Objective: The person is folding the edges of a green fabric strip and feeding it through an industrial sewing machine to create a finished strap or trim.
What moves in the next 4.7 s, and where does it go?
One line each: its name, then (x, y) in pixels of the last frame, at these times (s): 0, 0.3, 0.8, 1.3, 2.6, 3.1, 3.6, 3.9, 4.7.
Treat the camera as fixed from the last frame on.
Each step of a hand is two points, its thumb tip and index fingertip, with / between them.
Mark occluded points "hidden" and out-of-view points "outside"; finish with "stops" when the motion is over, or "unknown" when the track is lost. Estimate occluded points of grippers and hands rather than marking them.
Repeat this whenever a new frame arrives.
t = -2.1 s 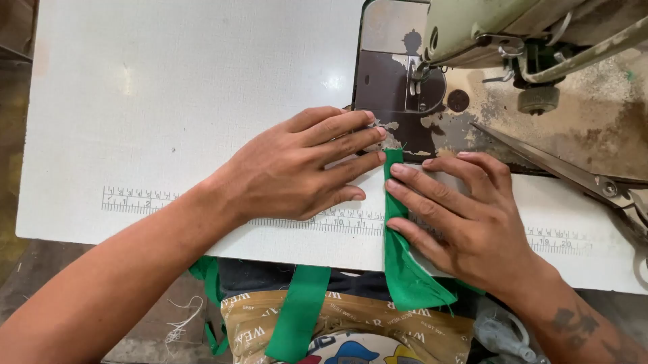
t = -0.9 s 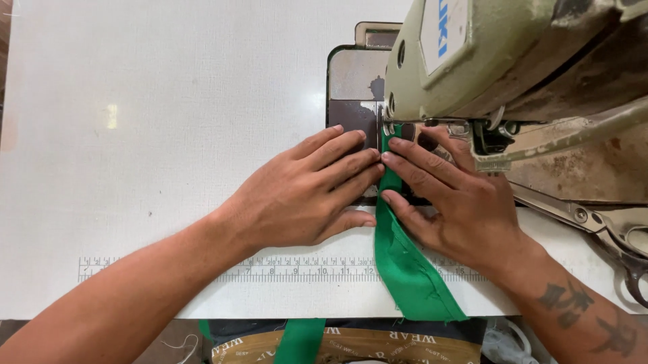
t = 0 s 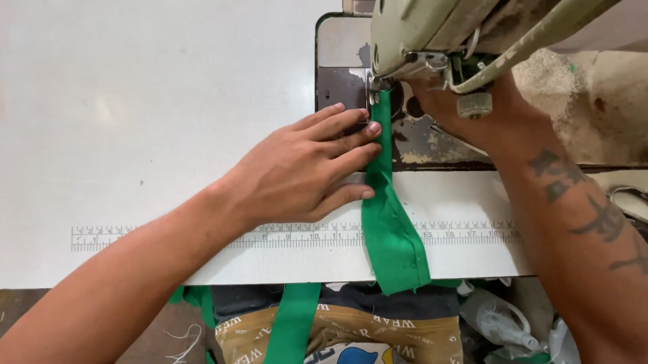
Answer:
green fabric strip: (385, 202) (383, 205) (385, 205) (384, 222) (388, 218) (386, 210) stops
left hand: (370, 197)/(377, 149) (366, 200)/(376, 152) (369, 189)/(375, 146) (350, 308)/(339, 285) (386, 310)/(385, 281) (388, 298)/(383, 282) (387, 291)/(381, 293) (379, 306)/(380, 318) (381, 300)/(383, 274)
right hand: (460, 54)/(426, 47) (465, 64)/(432, 67) (410, 137)/(443, 105) (396, 298)/(412, 289) (417, 202)/(416, 178) (377, 236)/(399, 210) (381, 219)/(375, 186) (380, 231)/(378, 187) (386, 227)/(383, 173)

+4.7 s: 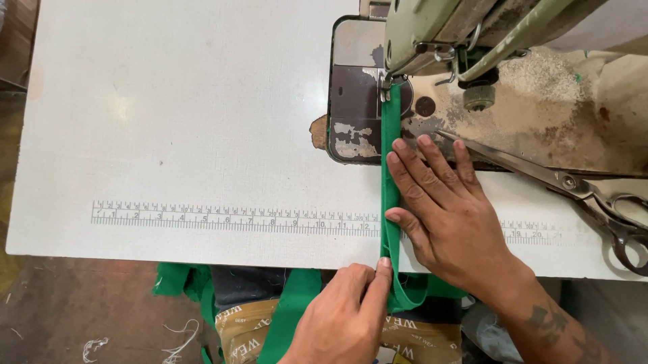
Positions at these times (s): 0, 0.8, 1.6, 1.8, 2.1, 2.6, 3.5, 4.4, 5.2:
green fabric strip: (390, 197) (392, 194) (388, 196) (388, 194) (389, 194) (391, 189) (387, 195) (388, 176) (388, 201)
left hand: (379, 283)/(382, 257) (380, 279)/(383, 260) (376, 280)/(383, 259) (375, 280)/(383, 258) (377, 279)/(385, 258) (389, 284)/(393, 270) (371, 187)/(386, 163) (377, 141)/(381, 122) (372, 273)/(372, 250)
right hand: (388, 212)/(387, 158) (382, 229)/(412, 196) (389, 191)/(392, 159) (384, 196)/(379, 158) (379, 206)/(377, 164) (389, 193)/(383, 151) (381, 224)/(377, 186) (396, 183)/(383, 151) (393, 283)/(413, 285)

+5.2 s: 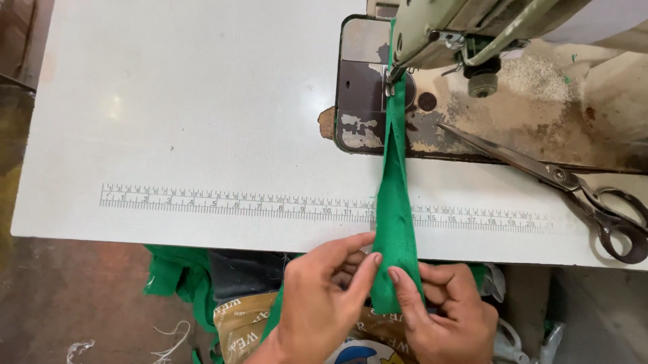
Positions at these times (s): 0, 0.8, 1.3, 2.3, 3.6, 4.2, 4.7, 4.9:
green fabric strip: (393, 192) (392, 185) (394, 183) (396, 173) (389, 130) (388, 173) (394, 181) (392, 178)
left hand: (378, 260)/(378, 238) (376, 274)/(378, 244) (378, 268)/(382, 246) (368, 54)/(377, 50) (386, 20)/outside (375, 226)/(368, 213) (389, 243)/(388, 212) (390, 247)/(389, 223)
right hand: (397, 272)/(416, 274) (382, 294)/(390, 273) (415, 217)/(420, 188) (396, 221)/(384, 186) (376, 186)/(375, 138) (397, 252)/(404, 254) (397, 257)/(411, 245) (395, 267)/(401, 261)

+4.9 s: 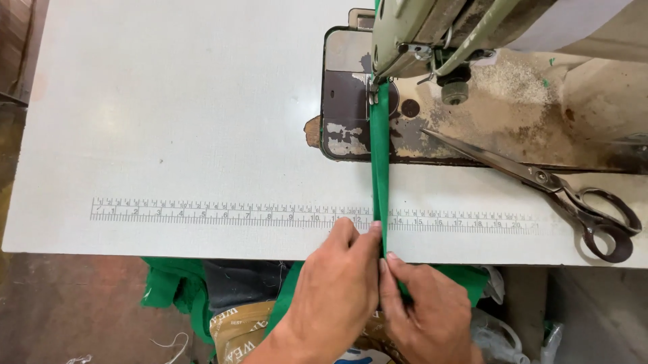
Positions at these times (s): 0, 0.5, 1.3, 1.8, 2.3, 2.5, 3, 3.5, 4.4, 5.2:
green fabric strip: (380, 182) (379, 180) (381, 179) (382, 175) (379, 173) (378, 168) (379, 147) (379, 119) (380, 189) (383, 182)
left hand: (379, 250)/(378, 226) (371, 250)/(370, 227) (370, 263)/(377, 237) (362, 262)/(378, 238) (360, 268)/(377, 242) (328, 211)/(364, 206) (383, 42)/(388, 34) unknown
right hand: (384, 270)/(390, 264) (387, 272)/(390, 268) (394, 206)/(394, 161) (388, 201)/(385, 158) (380, 204)/(364, 167) (377, 221)/(364, 185) (374, 209)/(362, 174) (375, 167)/(363, 135) (383, 281)/(404, 281) (395, 290)/(393, 280)

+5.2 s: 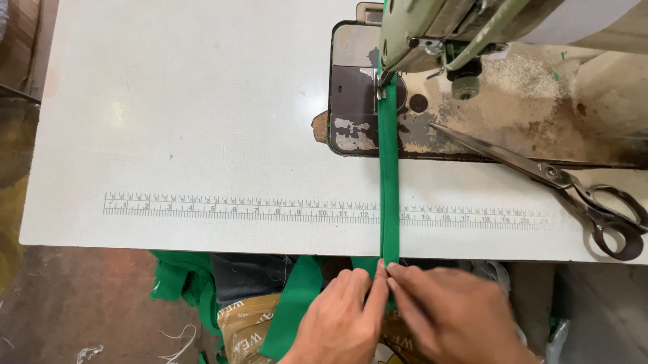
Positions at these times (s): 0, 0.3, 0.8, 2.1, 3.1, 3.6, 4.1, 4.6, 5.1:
green fabric strip: (389, 177) (389, 175) (390, 172) (387, 165) (388, 160) (388, 135) (382, 110) (385, 164) (390, 183)
left hand: (374, 286)/(381, 260) (373, 283)/(384, 257) (378, 280)/(385, 256) (386, 210)/(376, 193) (353, 106)/(359, 116) (388, 22)/outside unknown
right hand: (400, 284)/(398, 274) (398, 200)/(394, 151) (379, 224)/(404, 189) (389, 205)/(394, 207) (384, 214)/(375, 178) (383, 196)/(373, 159) (387, 156)/(371, 125) (397, 236)/(414, 222) (403, 258)/(419, 239)

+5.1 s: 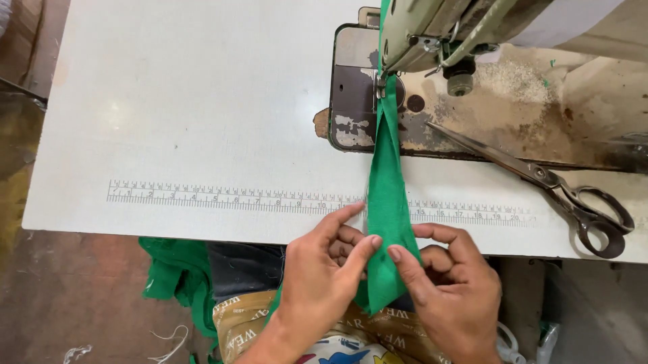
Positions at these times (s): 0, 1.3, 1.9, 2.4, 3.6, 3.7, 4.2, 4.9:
green fabric strip: (387, 177) (386, 173) (389, 167) (388, 161) (373, 117) (373, 117) (383, 168) (385, 172)
left hand: (379, 242)/(370, 214) (370, 260)/(373, 240) (377, 265)/(380, 237) (371, 50)/(365, 51) unknown
right hand: (398, 250)/(414, 232) (398, 260)/(397, 228) (387, 194)/(381, 156) (381, 226)/(379, 184) (397, 184)/(401, 148) (394, 216)/(415, 195) (389, 251)/(408, 233) (386, 272)/(386, 252)

